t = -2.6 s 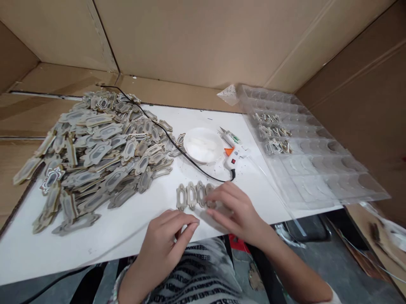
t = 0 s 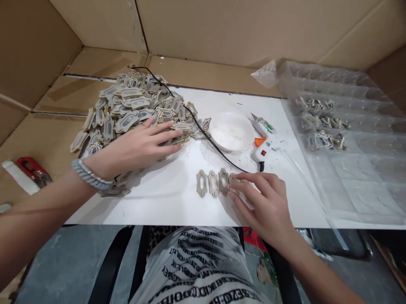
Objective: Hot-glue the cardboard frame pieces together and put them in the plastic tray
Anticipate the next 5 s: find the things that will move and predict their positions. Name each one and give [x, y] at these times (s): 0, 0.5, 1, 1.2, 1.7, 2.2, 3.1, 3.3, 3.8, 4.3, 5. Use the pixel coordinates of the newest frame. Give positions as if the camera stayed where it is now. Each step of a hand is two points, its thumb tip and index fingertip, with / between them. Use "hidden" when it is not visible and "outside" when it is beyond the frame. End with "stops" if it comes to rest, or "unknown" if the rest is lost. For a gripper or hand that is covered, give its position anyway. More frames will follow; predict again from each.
small clear plastic film: hidden hidden hidden hidden hidden hidden hidden hidden [191, 213] [194, 212] [202, 196]
left hand: [163, 148]/[179, 151] [160, 144]/[174, 140] [178, 156]/[185, 149] [172, 147]/[177, 146] [176, 132]/[174, 134] [172, 141]/[171, 140] [156, 159]/[160, 152] [155, 158]/[159, 151] [155, 159]/[158, 153] [166, 160]/[172, 150] [200, 200]/[196, 213]
right hand: [234, 188]/[231, 189] [244, 173]/[242, 172] [231, 138]/[234, 136] [228, 140]/[234, 132] [240, 129]/[240, 136] [234, 129]/[235, 125] [171, 166]/[172, 151] [170, 187]/[170, 171] [177, 237]/[182, 235] [182, 210]/[175, 210] [206, 197]/[200, 191]

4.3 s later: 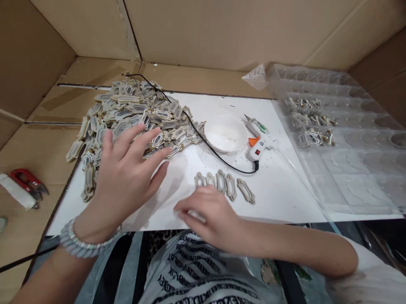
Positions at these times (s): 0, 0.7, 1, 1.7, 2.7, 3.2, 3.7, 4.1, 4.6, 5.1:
small clear plastic film: [193, 215] [199, 199] hidden hidden hidden hidden hidden hidden hidden hidden
small clear plastic film: hidden hidden hidden hidden hidden [221, 126] [175, 180] [172, 184] [176, 175] [184, 167]
left hand: [163, 165]/[168, 155] [198, 203]/[195, 216] [186, 203]/[183, 214] [185, 209]/[187, 214] [187, 209]/[189, 214] [183, 208]/[187, 214] [141, 202]/[149, 206] [159, 200]/[162, 192] [163, 206]/[173, 196] [166, 202]/[172, 192]
right hand: [181, 214]/[175, 214] [203, 199]/[198, 193] [211, 174]/[203, 182] [223, 135]/[225, 130] [225, 127]/[224, 131] [217, 128]/[229, 135] [183, 185]/[188, 190] [187, 180]/[171, 171] [184, 176]/[174, 173] [187, 166]/[184, 168]

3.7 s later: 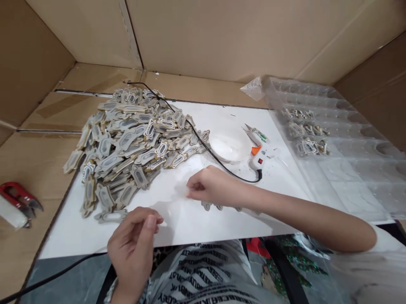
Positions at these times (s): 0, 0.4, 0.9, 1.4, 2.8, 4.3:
grey cardboard frame piece: [205, 195] [205, 195] [205, 195] [205, 195] [205, 195] [224, 198]
small clear plastic film: [182, 191] [178, 194] [183, 186] [192, 177] hidden hidden
left hand: [148, 216]/[156, 220] [167, 213]/[169, 204] [170, 219]/[179, 207] [173, 215]/[180, 203] [210, 225]/[213, 209] [239, 207]/[232, 199]
right hand: [190, 195]/[196, 201] [194, 190]/[176, 181] [191, 186]/[181, 183] [195, 176]/[192, 179] [244, 167]/[241, 166] [240, 203]/[238, 191]

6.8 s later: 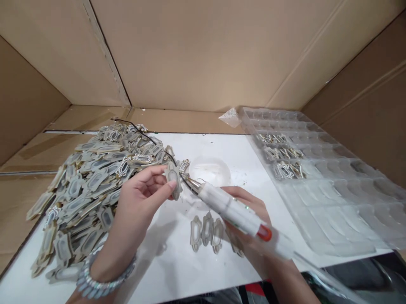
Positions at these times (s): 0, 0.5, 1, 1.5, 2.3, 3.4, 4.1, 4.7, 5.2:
white hot glue gun: [240, 216] [229, 223] [226, 222] [227, 222] [230, 219] [225, 227] stops
grey cardboard frame piece: [173, 181] [179, 186] [179, 186] [179, 186] [178, 181] [165, 175] stops
left hand: [177, 180]/[171, 172] [183, 185]/[177, 177] [182, 187]/[177, 179] [184, 187]/[179, 178] [180, 186]/[178, 176] [169, 177]/[161, 168] [169, 180]/[167, 174] [170, 179]/[169, 174] [168, 178]/[164, 171]
right hand: [221, 212]/[218, 210] [217, 214]/[210, 215] [218, 212]/[213, 219] [220, 213]/[215, 221] [225, 216]/[225, 227] [217, 222]/[215, 228] [215, 225]/[212, 231] [216, 224]/[215, 232] [219, 221]/[215, 229]

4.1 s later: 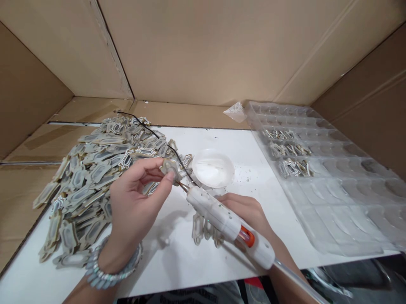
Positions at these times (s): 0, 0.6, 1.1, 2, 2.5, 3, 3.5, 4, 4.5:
white hot glue gun: [226, 224] [226, 223] [226, 221] [246, 189] [267, 174] [267, 175] [265, 175] [233, 211] [218, 221]
grey cardboard frame piece: [170, 171] [170, 171] [168, 169] [89, 139] hidden hidden hidden hidden hidden
grey cardboard frame piece: [198, 228] [198, 228] [198, 228] [198, 228] [198, 228] [194, 226] [185, 209] [164, 183] [162, 184]
left hand: [171, 173]/[170, 167] [173, 173]/[172, 168] [170, 171]/[167, 164] [93, 138]/[85, 131] [152, 188]/[155, 180] [191, 237]/[202, 217] [184, 213]/[189, 206] [159, 189]/[163, 188] [158, 189]/[162, 191]
right hand: [217, 220]/[215, 225] [219, 219]/[218, 227] [221, 216]/[218, 223] [230, 191]/[232, 198] [243, 182]/[237, 179] [243, 183]/[243, 194] [241, 183]/[236, 181] [220, 211]/[219, 217] [213, 223]/[208, 222]

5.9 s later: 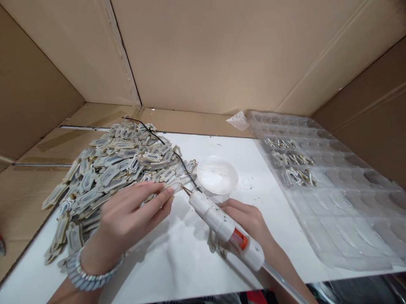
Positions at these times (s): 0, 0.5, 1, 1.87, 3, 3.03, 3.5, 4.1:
white hot glue gun: [224, 227] [239, 210] [254, 200] [273, 210] [255, 200] [256, 200] [265, 202] [262, 209]
grey cardboard frame piece: [171, 188] [181, 196] [234, 221] [248, 240] [222, 222] [222, 222] [232, 224] [237, 233]
left hand: [166, 193]/[170, 194] [174, 201]/[177, 201] [221, 229]/[226, 226] [225, 213]/[242, 235] [237, 231]/[216, 217] [236, 231]/[216, 217] [241, 235]/[222, 218] [224, 238]/[239, 235]
right hand: [217, 226]/[216, 231] [228, 208]/[225, 216] [232, 232]/[215, 207] [261, 250]/[229, 223] [228, 227]/[219, 207] [229, 227]/[219, 206] [238, 234]/[217, 206] [231, 242]/[219, 213]

